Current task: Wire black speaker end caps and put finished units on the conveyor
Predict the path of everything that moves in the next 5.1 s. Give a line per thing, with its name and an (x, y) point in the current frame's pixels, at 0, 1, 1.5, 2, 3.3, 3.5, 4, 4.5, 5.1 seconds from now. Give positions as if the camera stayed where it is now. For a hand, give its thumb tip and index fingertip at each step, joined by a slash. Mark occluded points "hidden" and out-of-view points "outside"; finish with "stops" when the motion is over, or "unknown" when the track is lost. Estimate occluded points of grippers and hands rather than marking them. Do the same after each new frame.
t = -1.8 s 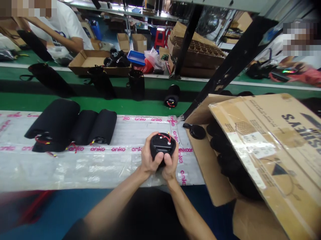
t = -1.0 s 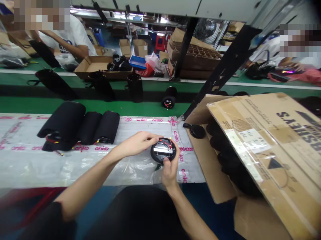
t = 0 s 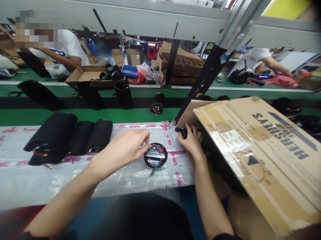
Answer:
black end cap with strap: (186, 133) (179, 147) (174, 151) stops
left hand: (150, 146)/(148, 148) (162, 149)/(160, 151) (162, 151)/(162, 152) (164, 150)/(165, 152) (162, 154)/(163, 153) (158, 152)/(165, 150) (161, 153)/(165, 153) (166, 152)/(163, 152) (167, 152)/(164, 154)
right hand: (180, 135)/(185, 125) (174, 148)/(173, 138) (182, 151)/(172, 139) (173, 162)/(174, 140) (177, 154)/(171, 140) (177, 154)/(173, 140) (178, 155)/(173, 141) (176, 161)/(173, 141) (177, 157)/(173, 140)

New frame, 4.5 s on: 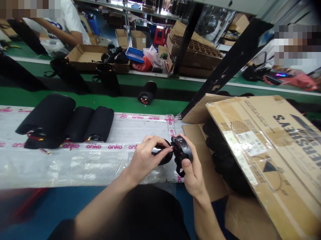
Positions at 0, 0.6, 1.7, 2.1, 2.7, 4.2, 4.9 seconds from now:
black cylindrical speaker body: (161, 152) (162, 152) (160, 155) (161, 153) (156, 152) (153, 150) (150, 82)
black end cap with strap: (182, 151) (182, 150) (161, 150) (162, 149) (157, 149) (153, 142) (151, 74)
black cylindrical speaker body: (147, 93) (147, 93) (147, 93) (147, 93) (147, 93) (147, 93) (119, 89)
left hand: (171, 148)/(168, 148) (172, 148)/(169, 150) (157, 142)/(163, 138) (151, 142)/(157, 140) (149, 151)/(150, 145) (149, 115)/(154, 106) (130, 93)/(120, 66)
right hand: (183, 159)/(181, 136) (184, 155)/(180, 136) (152, 165)/(165, 137) (172, 151)/(173, 144) (171, 150)/(169, 144) (151, 156)/(159, 138) (150, 87)/(153, 85)

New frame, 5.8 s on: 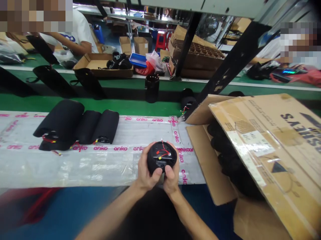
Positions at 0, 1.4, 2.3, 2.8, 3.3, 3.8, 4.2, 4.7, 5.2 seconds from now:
black cylindrical speaker body: (161, 159) (166, 157) (165, 155) (167, 156) (168, 156) (163, 157) (161, 157) (163, 156) (164, 157)
black end cap with strap: hidden (193, 142) (177, 150) (188, 150) (188, 158) (183, 155) stops
left hand: (161, 168)/(153, 143) (169, 157)/(164, 153) (161, 153)/(159, 155) (173, 150)/(174, 151) (174, 149)/(175, 152) (169, 156)/(170, 156) (167, 152)/(169, 154) (169, 152)/(171, 155) (167, 151)/(168, 152)
right hand: (167, 163)/(168, 144) (195, 150)/(193, 149) (176, 158)/(176, 140) (194, 158)/(181, 139) (186, 171)/(187, 140) (180, 164)/(178, 139) (188, 161)/(181, 142) (182, 173)/(183, 142) (180, 166)/(183, 140)

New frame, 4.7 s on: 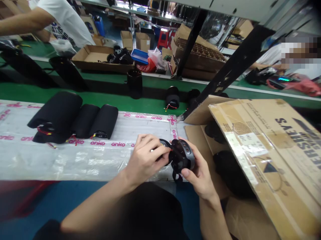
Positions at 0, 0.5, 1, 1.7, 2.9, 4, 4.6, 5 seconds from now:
black end cap with strap: (183, 155) (185, 154) (181, 157) (160, 150) (166, 152) (165, 152) (161, 154) (160, 154)
left hand: (168, 150)/(170, 152) (165, 148)/(167, 149) (171, 149)/(172, 151) (152, 144)/(160, 139) (154, 143)/(164, 139) (156, 170)/(170, 138) (157, 161)/(165, 140) (158, 155)/(164, 142)
right hand: (179, 169)/(181, 140) (178, 163)/(182, 138) (174, 170)/(181, 139) (149, 164)/(166, 137) (171, 157)/(172, 145) (165, 167)/(171, 143) (167, 159)/(170, 143) (171, 167)/(171, 145)

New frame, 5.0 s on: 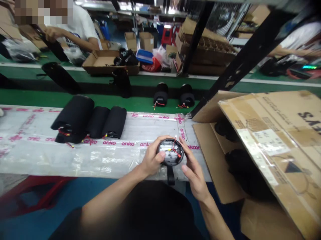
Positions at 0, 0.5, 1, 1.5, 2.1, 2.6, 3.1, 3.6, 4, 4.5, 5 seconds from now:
black cylindrical speaker body: (170, 155) (167, 156) (163, 71) (149, 84) stops
black end cap with strap: (171, 152) (166, 149) (164, 59) (149, 72) stops
black cylindrical speaker body: (160, 95) (158, 94) (133, 106) (145, 145) (164, 143) (165, 144) (164, 144) (165, 144) (165, 145) (166, 144) (166, 142)
left hand: (167, 154)/(172, 140) (168, 95)/(153, 88) (141, 115)/(137, 84) (146, 152)/(136, 134) (163, 151)/(156, 131) (163, 148)/(159, 132) (159, 130)/(162, 135) (163, 132)/(156, 139) (165, 133)/(161, 140) (165, 131)/(161, 136) (172, 156)/(165, 142)
right hand: (180, 165)/(180, 143) (161, 162)/(168, 140) (158, 84)/(162, 80) (154, 94)/(156, 91) (167, 150)/(171, 133) (169, 150)/(174, 134) (171, 149)/(174, 134) (181, 127)/(175, 130) (175, 134)/(176, 143) (176, 134)/(171, 138) (232, 165)/(228, 155)

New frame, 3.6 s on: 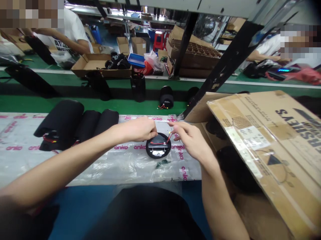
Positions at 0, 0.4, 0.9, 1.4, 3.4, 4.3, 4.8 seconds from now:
black cylindrical speaker body: (158, 146) (158, 146) (159, 145) (159, 144) (160, 144) (164, 144) (165, 145)
black end cap with strap: hidden hidden hidden (225, 156) (177, 159) (185, 143) (186, 142)
left hand: (155, 134)/(149, 142) (157, 134)/(154, 142) (158, 133)/(153, 138) (165, 157)/(158, 143) (168, 141)/(164, 142) (172, 140)/(173, 140) (173, 141)/(174, 141)
right hand: (172, 128)/(167, 131) (167, 135)/(168, 144) (169, 135)/(164, 140) (223, 162)/(220, 153) (185, 149)/(179, 147) (194, 139)/(182, 126) (193, 143)/(178, 126)

